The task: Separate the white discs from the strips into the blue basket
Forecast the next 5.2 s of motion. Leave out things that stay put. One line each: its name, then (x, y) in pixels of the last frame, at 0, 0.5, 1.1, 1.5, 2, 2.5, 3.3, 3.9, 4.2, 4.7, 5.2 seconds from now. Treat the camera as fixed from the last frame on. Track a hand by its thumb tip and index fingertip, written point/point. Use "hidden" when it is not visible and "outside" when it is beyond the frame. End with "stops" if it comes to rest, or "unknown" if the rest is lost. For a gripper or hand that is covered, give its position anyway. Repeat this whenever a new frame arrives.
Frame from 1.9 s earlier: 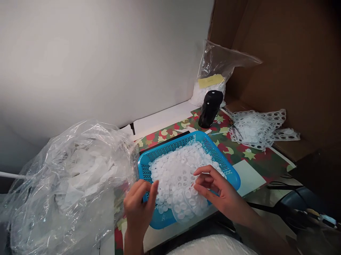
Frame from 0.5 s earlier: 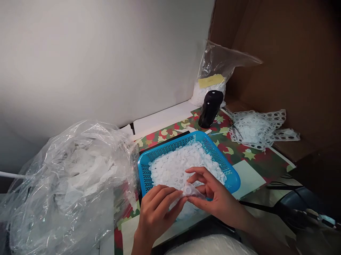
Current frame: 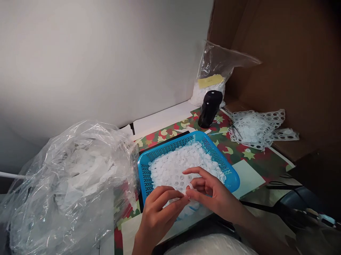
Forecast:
white perforated strip of discs: (185, 191) (189, 192) (192, 196) (193, 196) (192, 195) (196, 195) (189, 192) (186, 191) (190, 190) (189, 178) (191, 194)
left hand: (183, 202)/(190, 200) (185, 200)/(192, 202) (187, 205)/(191, 205) (185, 208)/(192, 206) (186, 211)/(191, 209) (187, 206)/(191, 208) (177, 201)/(180, 201) (172, 194)/(165, 195) (173, 194)/(168, 200) (165, 192)/(165, 195) (172, 191)/(174, 173)
right hand: (188, 191)/(184, 176) (189, 180)/(196, 174) (190, 178)/(202, 177) (191, 176)/(204, 176) (193, 171)/(208, 175) (195, 171)/(210, 175) (192, 174)/(204, 174) (181, 195)/(182, 183) (188, 188)/(192, 183) (203, 172)/(205, 169) (197, 190)/(202, 185)

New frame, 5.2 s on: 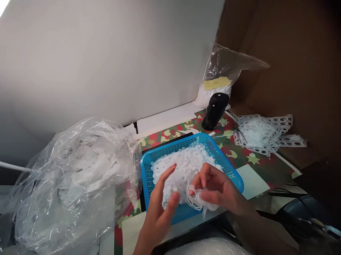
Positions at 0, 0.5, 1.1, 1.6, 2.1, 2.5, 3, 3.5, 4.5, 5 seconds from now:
white perforated strip of discs: (194, 196) (192, 191) (171, 193) (174, 190) (172, 193) (172, 196) (171, 199) (168, 199) (170, 202) (161, 191)
left hand: (176, 191)/(177, 173) (178, 190)/(172, 196) (164, 176)/(164, 181) (174, 187)/(172, 196) (171, 188)/(172, 186) (171, 180)/(168, 201) (166, 178)/(168, 194) (170, 183)/(167, 194) (173, 184)/(169, 196) (149, 174)/(148, 182)
right hand: (201, 192)/(207, 187) (194, 176)/(196, 173) (180, 201)/(178, 185) (184, 176)/(186, 173) (181, 182)/(178, 181) (177, 184)/(174, 186) (178, 192)/(175, 196) (178, 189)/(175, 192) (179, 194)/(177, 197) (183, 207)/(178, 209)

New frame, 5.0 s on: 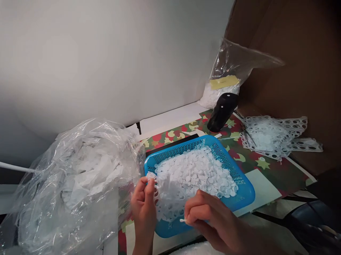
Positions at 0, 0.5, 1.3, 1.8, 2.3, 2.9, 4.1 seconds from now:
white perforated strip of discs: (168, 200) (170, 208) (182, 191) (177, 210) (175, 209) (170, 213) (174, 211)
left hand: (155, 180)/(154, 188) (166, 191)/(164, 201) (176, 199)/(174, 210) (164, 191)/(165, 201) (167, 193)/(168, 201) (168, 187)/(168, 198) (168, 184)/(169, 196)
right hand: (192, 218)/(188, 222) (186, 197)/(181, 194) (198, 177)/(196, 182) (192, 189)/(203, 195) (180, 196)/(185, 195) (177, 210)/(183, 210) (184, 197)/(183, 204)

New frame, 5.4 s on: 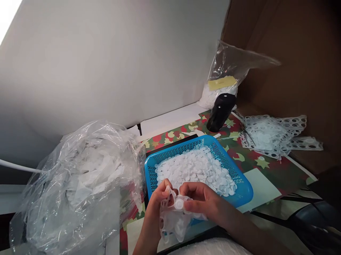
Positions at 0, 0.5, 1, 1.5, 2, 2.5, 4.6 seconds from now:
white perforated strip of discs: (176, 215) (182, 210) (178, 206) (179, 205) (176, 204) (180, 207) hidden
left hand: (170, 190)/(167, 196) (181, 195)/(180, 197) (173, 187)/(171, 197) (169, 185)/(169, 195) (166, 184)/(166, 193) (169, 192)/(170, 201) unknown
right hand: (185, 205)/(184, 204) (187, 190)/(188, 198) (185, 184)/(186, 193) (181, 182)/(186, 192) (180, 183)/(184, 192) (186, 201)/(187, 198) unknown

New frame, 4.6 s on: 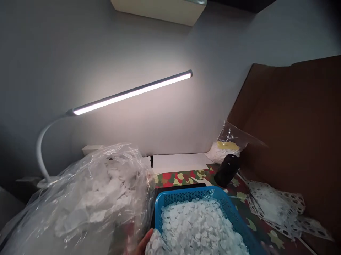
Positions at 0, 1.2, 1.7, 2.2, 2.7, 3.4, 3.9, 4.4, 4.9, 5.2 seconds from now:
white perforated strip of discs: hidden hidden hidden outside outside outside outside outside (180, 243) (182, 240)
white-handled craft knife: hidden hidden hidden hidden hidden hidden (230, 189) (230, 189) (243, 203) (225, 201)

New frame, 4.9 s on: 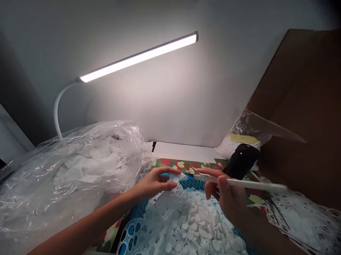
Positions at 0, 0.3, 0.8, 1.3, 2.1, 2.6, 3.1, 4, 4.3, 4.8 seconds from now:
white perforated strip of discs: (157, 215) (160, 212) (161, 207) (160, 208) (159, 214) stops
white-handled craft knife: (240, 183) (218, 182) (212, 183) (216, 180) (215, 192) (220, 182) (213, 191) (225, 183) (224, 185) (227, 183)
left hand: (179, 185)/(182, 175) (177, 187)/(182, 173) (176, 191)/(182, 174) (179, 191)/(184, 173) (177, 198)/(188, 177) (177, 193)/(183, 173) (177, 197)/(186, 177) (178, 203)/(188, 175) stops
right hand: (218, 175)/(198, 173) (199, 179)/(191, 182) (192, 183)/(189, 183) (195, 179)/(194, 180) (190, 190)/(187, 188) (199, 183)/(194, 183) (191, 191)/(186, 193) (201, 183)/(195, 184) (198, 185)/(196, 189) (208, 182)/(203, 186)

